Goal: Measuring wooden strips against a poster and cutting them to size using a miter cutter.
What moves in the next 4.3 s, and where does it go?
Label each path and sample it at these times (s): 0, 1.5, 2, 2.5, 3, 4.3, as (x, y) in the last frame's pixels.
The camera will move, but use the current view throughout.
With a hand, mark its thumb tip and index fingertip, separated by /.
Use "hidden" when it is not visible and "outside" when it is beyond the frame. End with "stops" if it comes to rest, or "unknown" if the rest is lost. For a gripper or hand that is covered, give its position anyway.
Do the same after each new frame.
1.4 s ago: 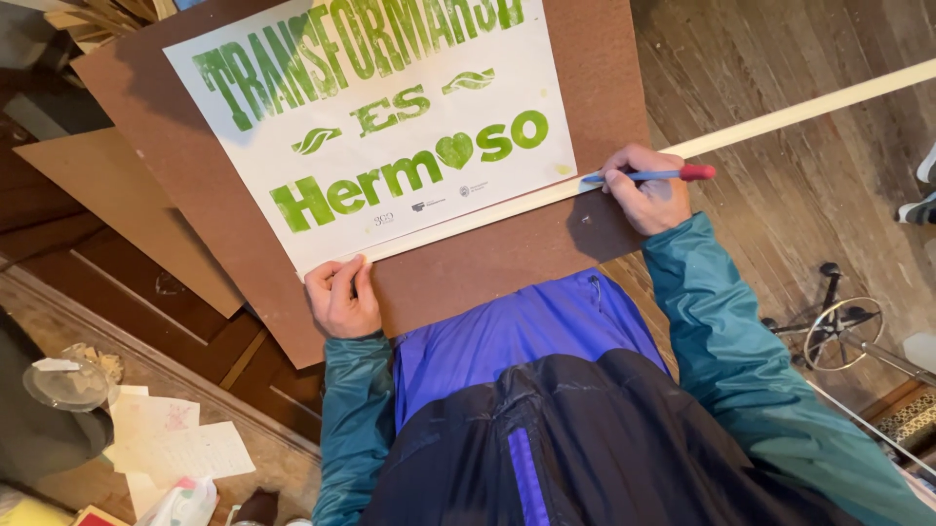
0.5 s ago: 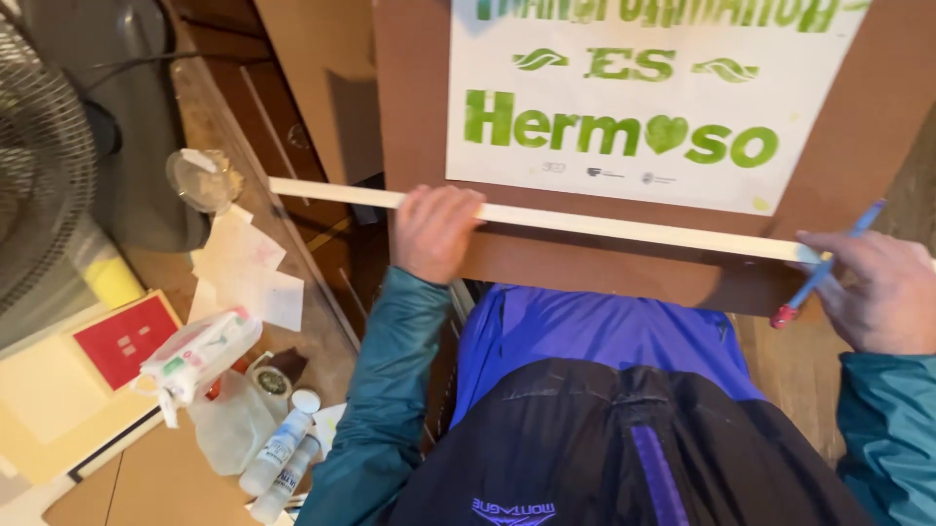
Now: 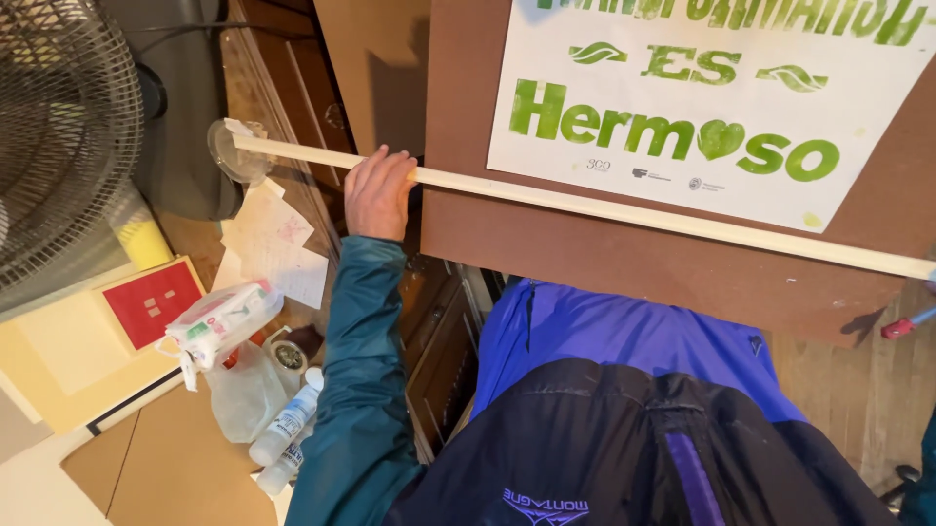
long pale wooden strip: (592, 206) (591, 212) (627, 242) (676, 242) (722, 225) (806, 224)
blue pen with red cap: (910, 321) outside outside (892, 257) (863, 280) outside
brown backing board: (680, 131) (680, 131) (680, 131) (680, 131) (680, 131) (671, 98)
white poster with green lettering: (695, 88) (695, 88) (695, 88) (695, 88) (695, 88) (676, 62)
left hand: (410, 179)/(409, 159) (424, 186)/(423, 169) (478, 242)/(481, 213) (581, 252)/(582, 219) (498, 200)/(466, 175) (446, 184)/(452, 159)
right hand: (907, 268)/(914, 254) (916, 298)/outside outside (871, 245)/(865, 220) (819, 269)/(845, 248) (886, 292)/(928, 289)

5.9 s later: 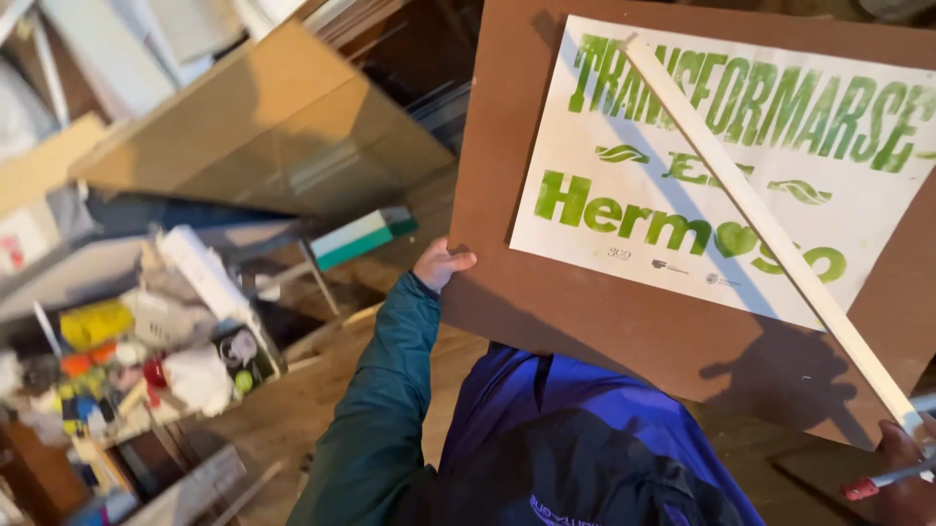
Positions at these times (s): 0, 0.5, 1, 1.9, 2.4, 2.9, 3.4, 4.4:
long pale wooden strip: (790, 260) (639, 302) (469, 350) (408, 411) (433, 380) (435, 410) (440, 501) (928, 341)
blue pen with red cap: (889, 478) (776, 385) (664, 293) (539, 362) (576, 365) (541, 406) (510, 512) outside
brown backing board: (709, 212) (477, 381) (407, 501) outside outside outside outside hidden
white poster with green lettering: (717, 172) (444, 380) outside outside outside outside outside hidden
left hand: (469, 262)/(476, 238) (511, 520)/(504, 494) outside outside outside outside outside (671, 272)/(692, 237)

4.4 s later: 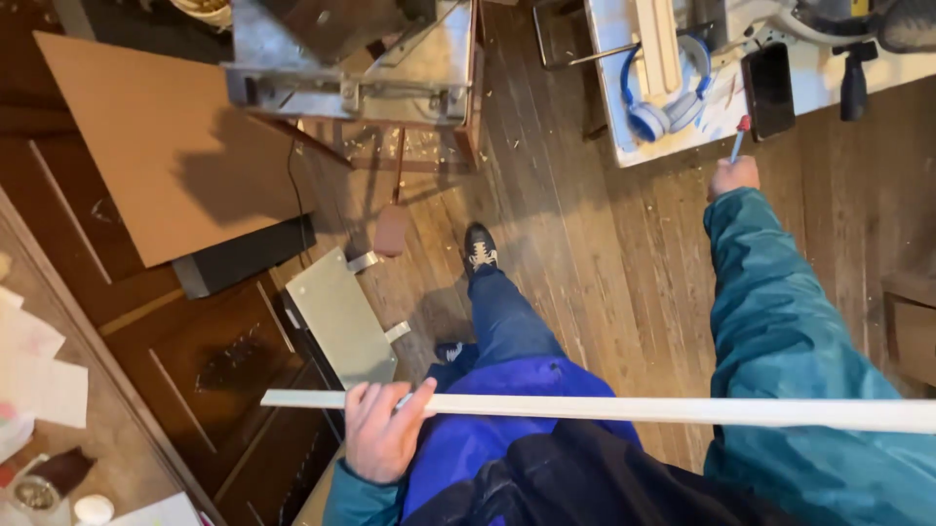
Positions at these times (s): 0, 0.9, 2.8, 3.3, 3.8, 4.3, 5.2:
long pale wooden strip: (614, 409) (434, 225) (238, 54) (225, 45) (291, 109) (268, 76) (323, 80)
blue pen with red cap: (739, 142) (683, 72) hidden hidden hidden hidden hidden
left hand: (426, 408)/(427, 380) (278, 242)/(272, 213) (164, 63)/(181, 35) (200, 69)/(196, 32) (231, 76)/(225, 46) (239, 76)/(227, 42) (271, 92)/(254, 74)
right hand: (719, 154)/(724, 159) (535, 296)/(532, 290) unknown

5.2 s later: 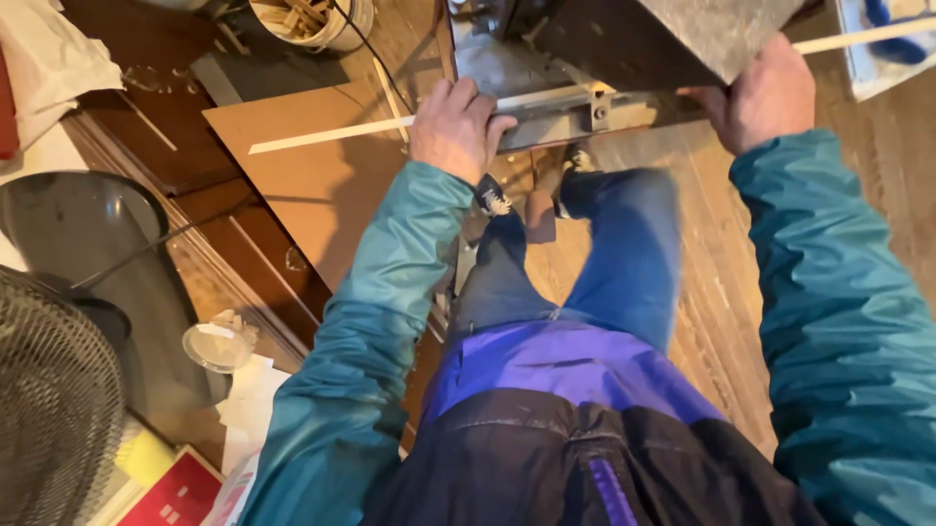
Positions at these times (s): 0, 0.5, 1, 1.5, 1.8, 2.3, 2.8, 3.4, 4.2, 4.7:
long pale wooden strip: (563, 95) (560, 96) (584, 93) (602, 90) (593, 87) (570, 73) (550, 96) (539, 96) (414, 123) (414, 121)
pale wooden strip offcut: hidden hidden hidden hidden hidden hidden hidden hidden (923, 25) (762, 62)
left hand: (513, 123)/(491, 108) (512, 123)/(491, 106) (513, 121)/(494, 101) (516, 119)/(496, 98) (518, 118)/(497, 98) (512, 97)/(485, 81) (452, 119)/(486, 103) (477, 131)/(489, 106) (504, 123)/(493, 103) (506, 123)/(495, 103)
right hand: (692, 98)/(712, 39) (689, 95)/(708, 48) (683, 90)/(702, 73) (686, 88)/(696, 62) (689, 87)/(705, 67) (697, 75)/(707, 61) (702, 84)/(702, 59) (704, 86)/(706, 61) (739, 84)/(727, 47) (703, 98)/(741, 63)

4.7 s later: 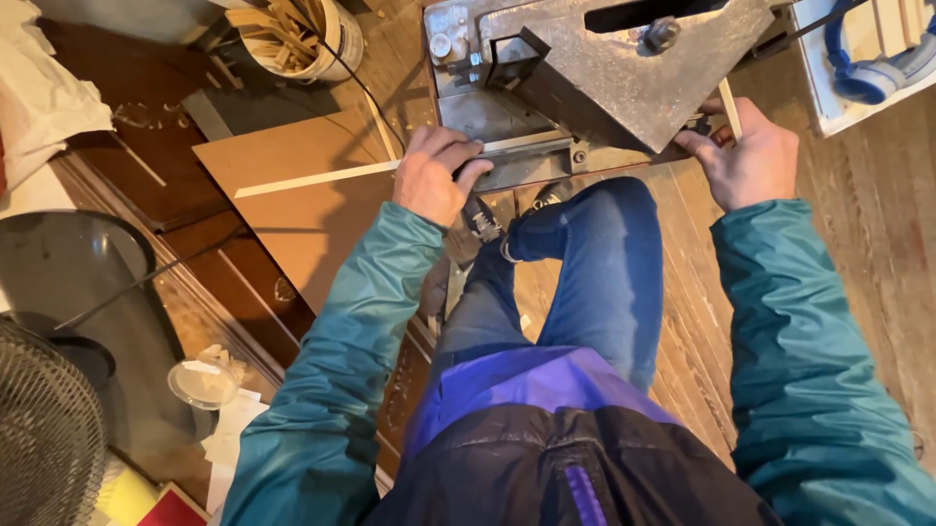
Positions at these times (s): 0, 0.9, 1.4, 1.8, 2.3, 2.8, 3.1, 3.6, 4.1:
pale wooden strip offcut: (730, 108) (736, 91) (738, 93) (735, 77) (740, 81) (735, 85) stops
left hand: (488, 165)/(477, 147) (491, 168)/(480, 147) (491, 167)/(482, 148) (491, 164)/(483, 144) (490, 164)/(482, 150) (491, 165)/(484, 148) (491, 166)/(484, 151) (490, 166)/(485, 148) (443, 165)/(451, 141)

